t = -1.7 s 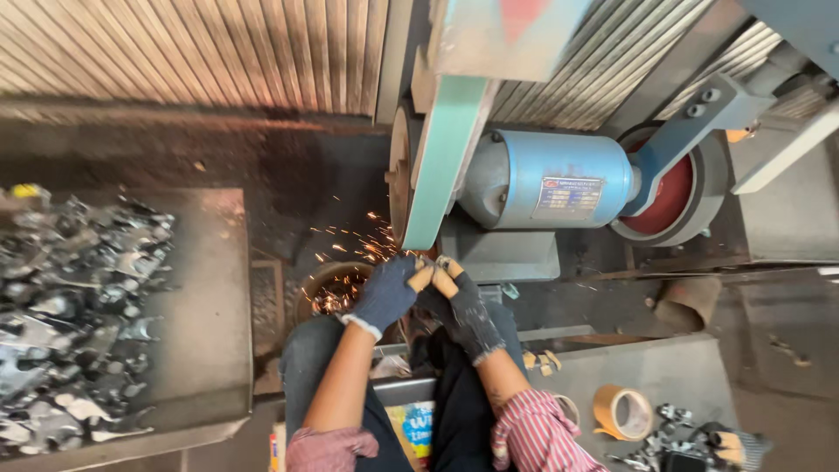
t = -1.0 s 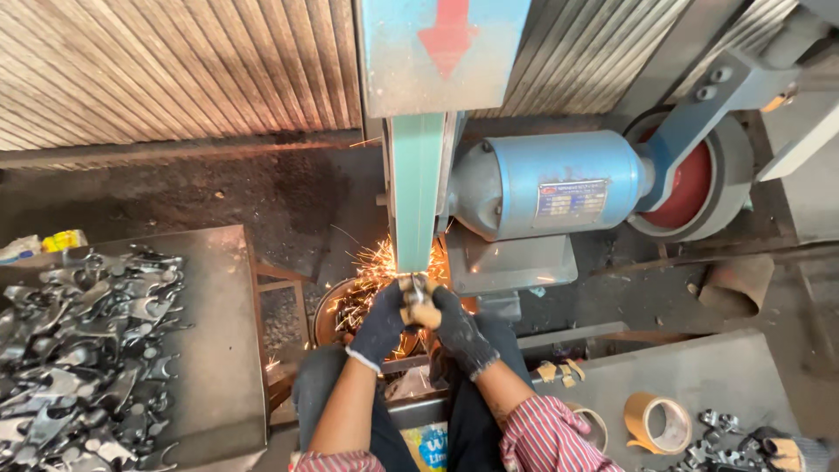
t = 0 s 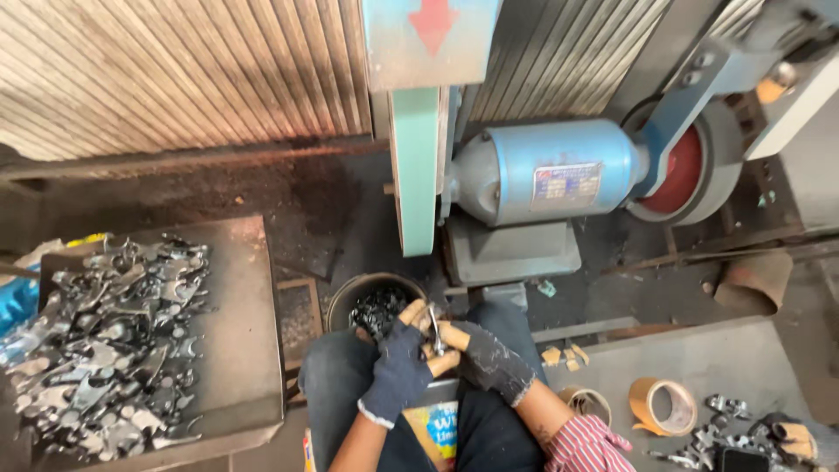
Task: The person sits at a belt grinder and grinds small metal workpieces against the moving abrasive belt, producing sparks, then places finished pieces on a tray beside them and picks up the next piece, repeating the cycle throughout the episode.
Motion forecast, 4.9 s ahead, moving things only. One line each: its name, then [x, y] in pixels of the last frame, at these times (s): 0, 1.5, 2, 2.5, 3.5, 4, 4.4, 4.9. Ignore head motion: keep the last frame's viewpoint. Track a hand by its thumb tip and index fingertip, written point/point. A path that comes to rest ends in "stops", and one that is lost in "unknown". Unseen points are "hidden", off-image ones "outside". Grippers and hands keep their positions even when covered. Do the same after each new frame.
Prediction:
forked metal workpiece: [434, 330] [414, 268] [446, 270] hidden hidden hidden hidden hidden
forked metal workpiece: hidden hidden hidden hidden [414, 329] [404, 282] [434, 265] [449, 265]
left hand: [448, 352]/[429, 307] [415, 282]/[411, 276] [461, 277]/[456, 266] [323, 343]/[320, 335] [421, 335]/[420, 331] [418, 279]/[421, 276] [433, 268]/[431, 264] [445, 276]/[445, 271]
right hand: [442, 326]/[421, 330] [423, 278]/[421, 277] [459, 263]/[451, 265] [435, 277]/[434, 268] [431, 332]/[421, 319] [413, 269]/[405, 273] [443, 266]/[440, 263] [460, 267]/[457, 261]

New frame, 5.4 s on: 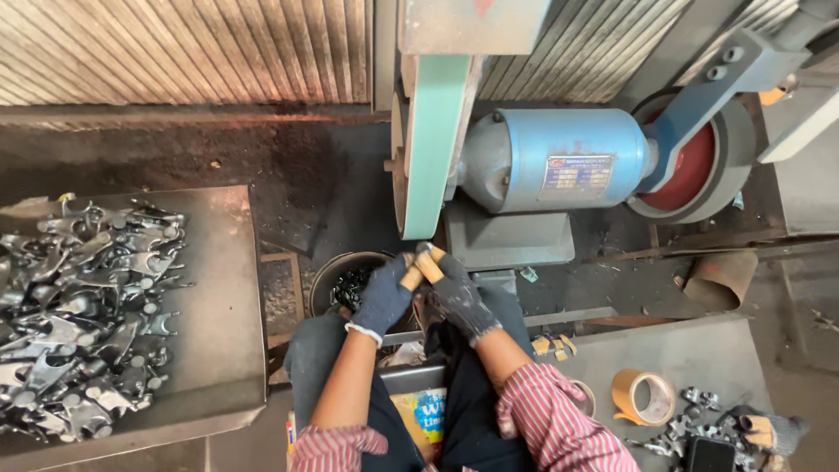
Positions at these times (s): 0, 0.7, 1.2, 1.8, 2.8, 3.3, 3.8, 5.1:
forked metal workpiece: [417, 256] [407, 255] [411, 252] [426, 247] [426, 278] [417, 265] [422, 296] [414, 258]
left hand: [420, 276]/[415, 264] [425, 264]/[410, 264] [406, 258]/[416, 252] [422, 247]/[417, 244] [429, 302]/[420, 265] [415, 261]/[424, 253] [420, 323]/[415, 275] [415, 271]/[423, 269]
right hand: [421, 262]/[417, 249] [428, 246]/[405, 245] [414, 251]/[413, 253] [435, 247]/[425, 242] [423, 303]/[420, 274] [404, 280]/[405, 267] [417, 318]/[413, 277] [418, 264]/[404, 262]

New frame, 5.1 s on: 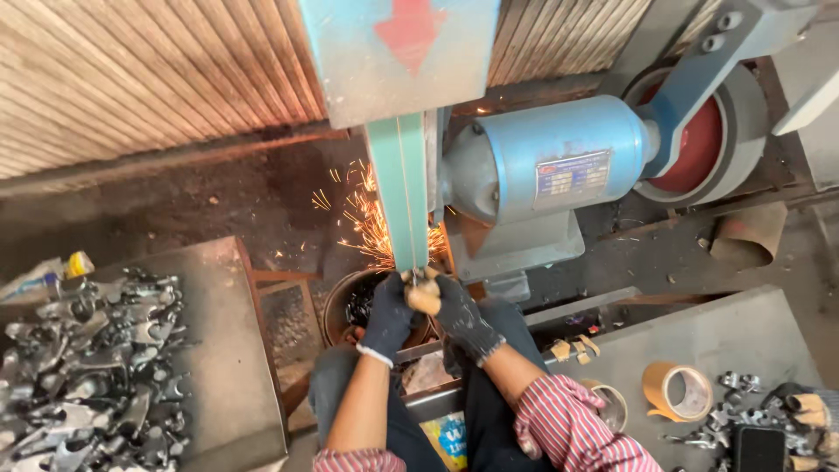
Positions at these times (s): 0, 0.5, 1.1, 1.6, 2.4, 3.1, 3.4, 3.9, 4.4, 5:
forked metal workpiece: [417, 278] [416, 275] [440, 266] hidden hidden hidden hidden hidden hidden hidden
forked metal workpiece: hidden hidden hidden hidden hidden [404, 328] [406, 270] [434, 260] [439, 260] [409, 270]
left hand: [420, 290]/[428, 286] [419, 291]/[412, 280] [454, 273]/[445, 260] [306, 338]/[296, 325] [169, 424]/[142, 408] [423, 328]/[413, 326] [402, 286]/[396, 282] [422, 271]/[419, 265] [427, 270]/[427, 265] [419, 290]/[414, 279]
right hand: [421, 286]/[407, 284] [424, 282]/[422, 278] [440, 282]/[436, 261] [438, 296]/[426, 274] [408, 382]/[405, 349] [425, 328]/[409, 335] [410, 256]/[393, 266] [440, 264]/[435, 261] [449, 263]/[442, 258] [409, 277]/[402, 276]

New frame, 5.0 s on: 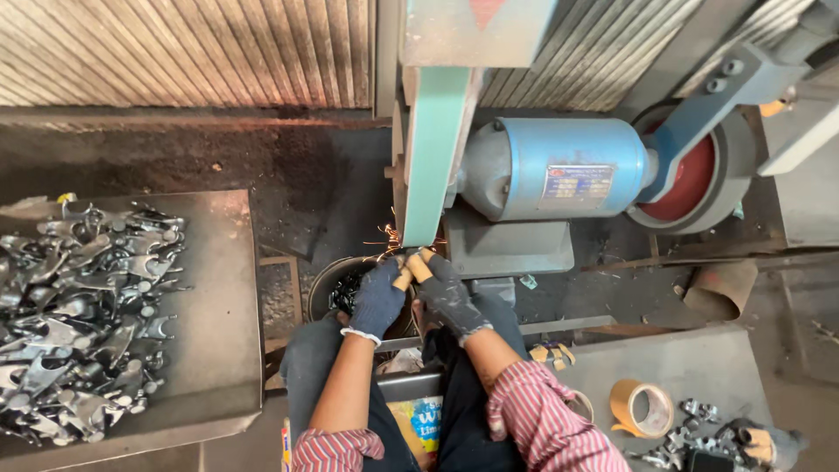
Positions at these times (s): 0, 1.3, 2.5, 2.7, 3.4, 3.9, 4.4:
forked metal workpiece: [409, 257] [410, 252] [423, 290] [427, 280] [415, 277] [424, 321] [416, 308]
left hand: [415, 279]/[411, 268] [416, 260]/[419, 257] [418, 304]/[414, 267] [432, 307]/[432, 281] [413, 291]/[425, 283] [436, 344]/[425, 292] [439, 340]/[413, 284]
right hand: [410, 262]/[402, 261] [416, 258]/[412, 263] [429, 305]/[429, 293] [420, 311]/[408, 276] [412, 298]/[410, 266] [427, 320]/[406, 314] [414, 311]/[412, 319]

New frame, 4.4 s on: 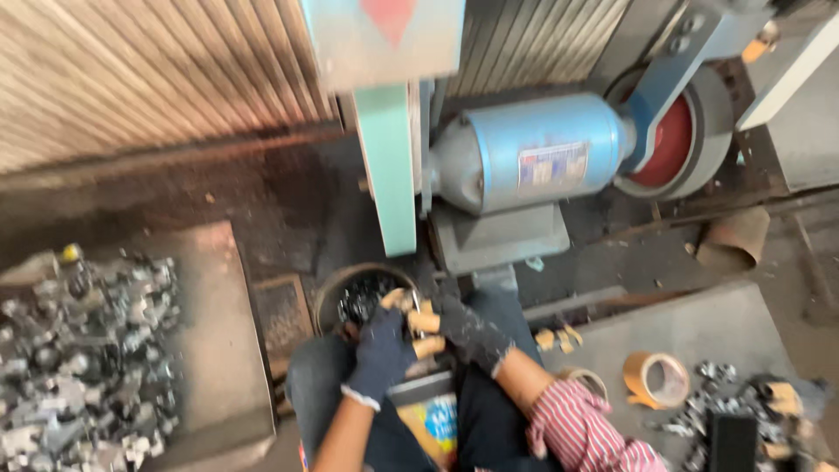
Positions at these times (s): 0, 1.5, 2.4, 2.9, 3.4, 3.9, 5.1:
forked metal workpiece: [414, 312] [410, 271] [428, 249] hidden hidden hidden hidden
forked metal workpiece: hidden hidden hidden hidden [337, 334] [394, 256] [424, 268]
left hand: [441, 340]/[408, 289] [414, 287]/[406, 274] [428, 272]/[424, 257] [132, 445]/[86, 433] [310, 357]/[312, 343] [396, 276]/[389, 276] [430, 284]/[418, 265]
right hand: [413, 315]/[413, 323] [414, 271]/[408, 271] [447, 234]/[431, 238] [381, 359]/[377, 328] [376, 340]/[366, 321] [411, 252]/[392, 258] [442, 270]/[439, 251]

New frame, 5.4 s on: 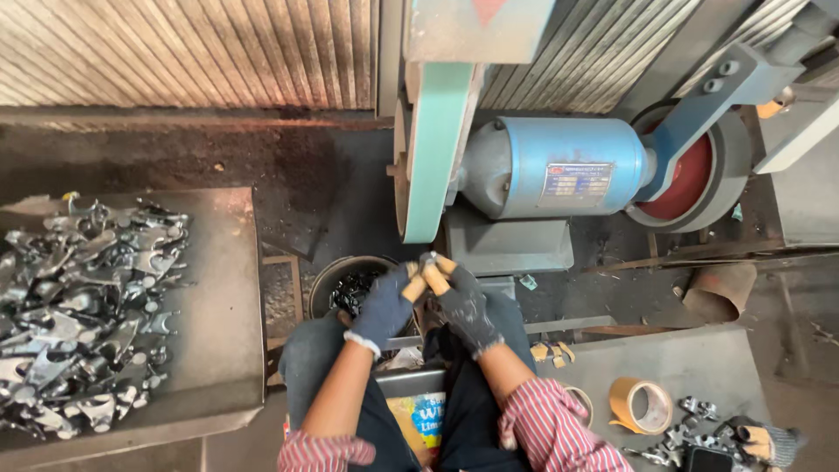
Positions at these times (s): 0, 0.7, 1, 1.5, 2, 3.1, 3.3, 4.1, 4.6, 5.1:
forked metal workpiece: [427, 261] [410, 260] [425, 257] [415, 251] [433, 249] [419, 264] [415, 259] [431, 290] [419, 277] [425, 292]
left hand: [421, 281]/[418, 268] [418, 270]/[405, 270] [410, 262]/[424, 267] [417, 253]/[418, 252] [430, 249]/[426, 248] [427, 286]/[433, 264] [420, 276]/[427, 266] [436, 316]/[432, 286] [411, 268]/[422, 265] [426, 313]/[431, 282]
right hand: [428, 272]/[428, 262] [427, 250]/[410, 252] [420, 263]/[425, 258] [419, 256]/[414, 258] [444, 251]/[434, 248] [422, 289]/[413, 259] [408, 278]/[407, 255] [441, 331]/[418, 282] [409, 296]/[406, 267] [436, 282]/[419, 280]

